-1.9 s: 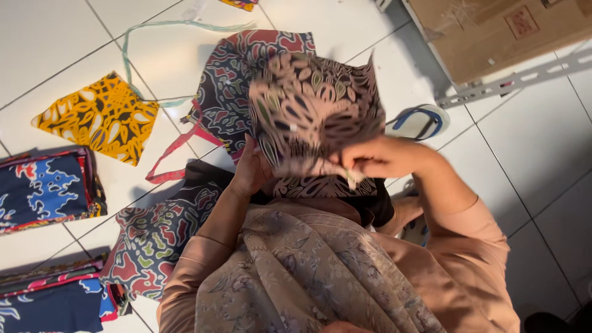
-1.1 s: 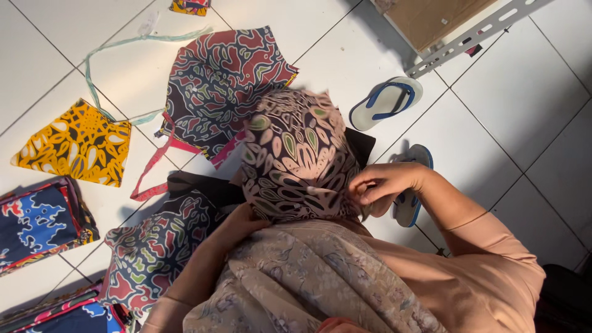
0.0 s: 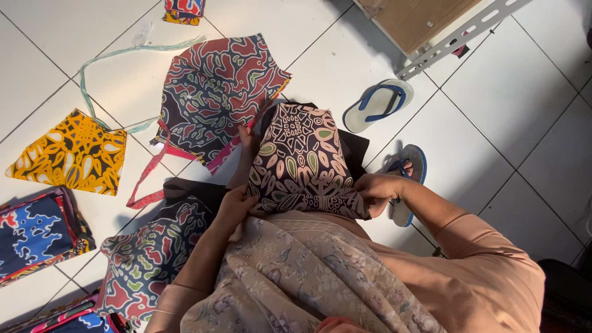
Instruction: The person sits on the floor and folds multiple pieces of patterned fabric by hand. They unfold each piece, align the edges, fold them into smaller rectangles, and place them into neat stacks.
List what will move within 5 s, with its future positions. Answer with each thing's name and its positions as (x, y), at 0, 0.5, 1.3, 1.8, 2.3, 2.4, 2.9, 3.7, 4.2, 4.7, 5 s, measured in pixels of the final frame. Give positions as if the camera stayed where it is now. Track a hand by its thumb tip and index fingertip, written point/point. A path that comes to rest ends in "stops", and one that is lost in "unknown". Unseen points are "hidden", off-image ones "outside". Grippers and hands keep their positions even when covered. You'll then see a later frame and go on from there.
pink and black leaf-patterned fabric: (303, 162) (302, 165) (297, 156) (293, 151) (262, 88) (263, 109) (265, 115) (196, 146) (233, 138) (309, 144) (245, 135)
left hand: (258, 195)/(262, 189) (258, 172)/(258, 179) (258, 145)/(255, 132) (257, 158)/(258, 153) (207, 138)/(174, 105) (196, 138)/(155, 108) (213, 165)/(173, 130) (141, 182)/(110, 159) (147, 161)/(142, 160) (223, 148)/(224, 140) (152, 135)/(155, 127)
right hand: (356, 194)/(359, 199) (340, 133)/(340, 138) (337, 106)/(339, 110) (325, 157)/(328, 158) (350, 85)/(350, 38) (346, 81)/(337, 52) (337, 64)/(328, 54) (278, 96)/(270, 81) (299, 73)/(296, 70) (367, 113)/(363, 109) (326, 99)/(322, 95)

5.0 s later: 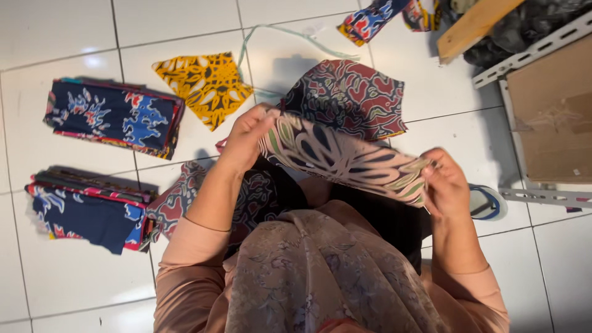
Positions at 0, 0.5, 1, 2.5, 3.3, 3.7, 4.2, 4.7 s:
pink and black leaf-patterned fabric: (344, 159) (386, 163) (376, 171) (380, 185) (364, 161) (334, 168) (226, 81) (207, 67)
yellow patterned fabric: (205, 87) (205, 87) (205, 87) (212, 78) (249, 116) stops
left hand: (273, 121)/(278, 116) (319, 171)/(329, 170) (277, 118)/(276, 115) (213, 95)/(198, 95) (280, 296)/(326, 293) (273, 190)/(291, 183) (217, 87)/(222, 83) (207, 78)/(186, 79)
right hand: (426, 166)/(423, 161) (448, 189)/(438, 184) (412, 179)/(427, 162) (411, 188)/(422, 180) (374, 192)/(373, 159) (352, 166)/(343, 155) (316, 137)/(314, 119) (324, 137)/(324, 122)

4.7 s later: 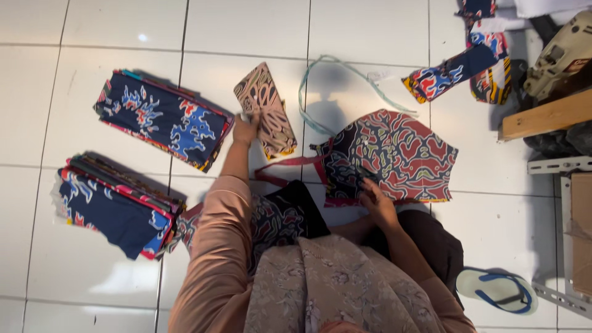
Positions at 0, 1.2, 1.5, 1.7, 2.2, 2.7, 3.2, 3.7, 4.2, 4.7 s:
pink and black leaf-patterned fabric: (266, 109) (267, 137) stops
maroon and navy patterned fabric: (264, 222) (231, 255) (229, 255) (230, 257) (218, 235) (278, 205) (300, 188) (245, 176) (226, 218) (240, 242)
left hand: (260, 112)/(238, 108) (216, 305)/(213, 302) (233, 302)/(225, 293) (238, 296)/(235, 294) (222, 220)/(233, 211) (222, 219)/(246, 210) (224, 197)/(200, 172) (163, 203)/(149, 195) (145, 262)/(149, 268) (237, 273)/(238, 264)
right hand: (363, 197)/(365, 181) (266, 281)/(259, 279) (261, 271)/(252, 267) (261, 269)/(257, 265) (262, 286)/(261, 260) (343, 178)/(340, 176) (377, 172)/(368, 161) (331, 164)/(330, 152) (314, 220)/(319, 220) (335, 193)/(338, 186)

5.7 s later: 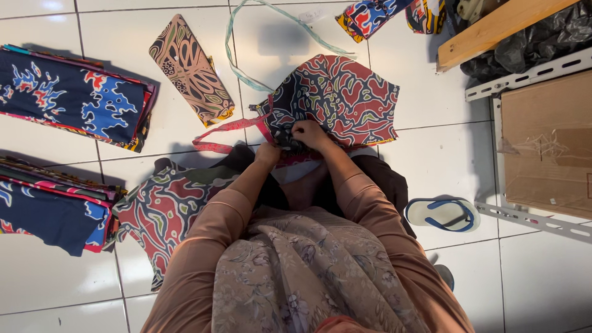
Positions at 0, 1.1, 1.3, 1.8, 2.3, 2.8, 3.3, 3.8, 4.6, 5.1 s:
maroon and navy patterned fabric: (333, 104) (239, 170) (238, 191) (201, 199) (211, 214) (173, 208) (213, 216) (207, 220) (191, 188) (210, 175)
left hand: (282, 147)/(284, 150) (181, 159)/(206, 153) (179, 195)/(186, 192) (126, 259)/(109, 227) (158, 255)/(160, 250) (97, 273)/(51, 235) (175, 258)/(174, 252) (133, 250)/(136, 233) (131, 209)/(149, 168) (154, 176)/(137, 168)
right hand: (294, 133)/(293, 130) (270, 162)/(263, 153) (281, 159)/(278, 150) (267, 206)/(265, 169) (257, 215)/(252, 210) (235, 211)/(225, 180) (260, 228)/(252, 204) (256, 206)/(247, 175) (229, 193)/(230, 156) (190, 161)/(185, 145)

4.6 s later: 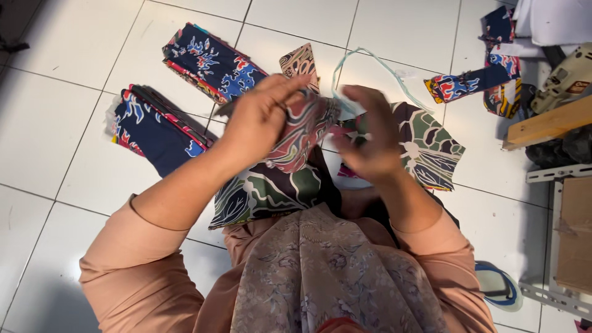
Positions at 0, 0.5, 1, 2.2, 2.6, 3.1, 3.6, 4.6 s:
maroon and navy patterned fabric: (298, 130) (311, 128) (297, 109) (315, 104) (338, 121) (320, 136) (304, 161) (283, 185)
left hand: (280, 107)/(309, 79) (304, 89)/(299, 80) (281, 81)/(282, 77) (294, 89)/(299, 47) (290, 125)/(299, 127) (291, 111)/(280, 76) (297, 206)/(301, 202) (242, 165)/(246, 153)
right hand: (335, 128)/(352, 93) (319, 96)/(326, 80) (345, 93)/(348, 81) (321, 137)/(331, 127) (368, 136)/(372, 122) (364, 125)/(366, 107) (351, 173)/(334, 168) (331, 188)/(315, 185)

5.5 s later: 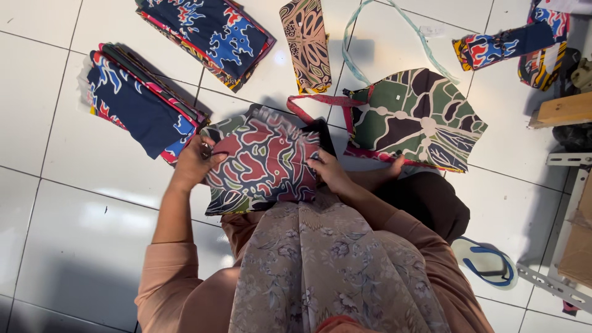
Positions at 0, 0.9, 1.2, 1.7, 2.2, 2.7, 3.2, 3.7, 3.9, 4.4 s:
maroon and navy patterned fabric: (265, 160) (258, 162) (258, 168) (255, 175) (249, 163) (259, 132) (251, 148) (249, 153) (247, 158) (241, 155)
left hand: (226, 155)/(215, 144) (229, 142)/(224, 140) (225, 147)/(223, 145) (231, 157)/(221, 158) (225, 171)/(224, 166) (202, 123)/(198, 123) (193, 164)/(202, 159) (220, 197)/(221, 192) (225, 200)/(226, 196) (209, 197)/(216, 187)
right hand: (308, 158)/(307, 152) (249, 134)/(240, 124) (247, 140)/(241, 131) (248, 149)/(246, 144) (269, 164)/(265, 160) (312, 114)/(311, 110) (252, 214)/(239, 203) (263, 203)/(267, 199) (258, 210)/(266, 200) (227, 215)/(222, 203)

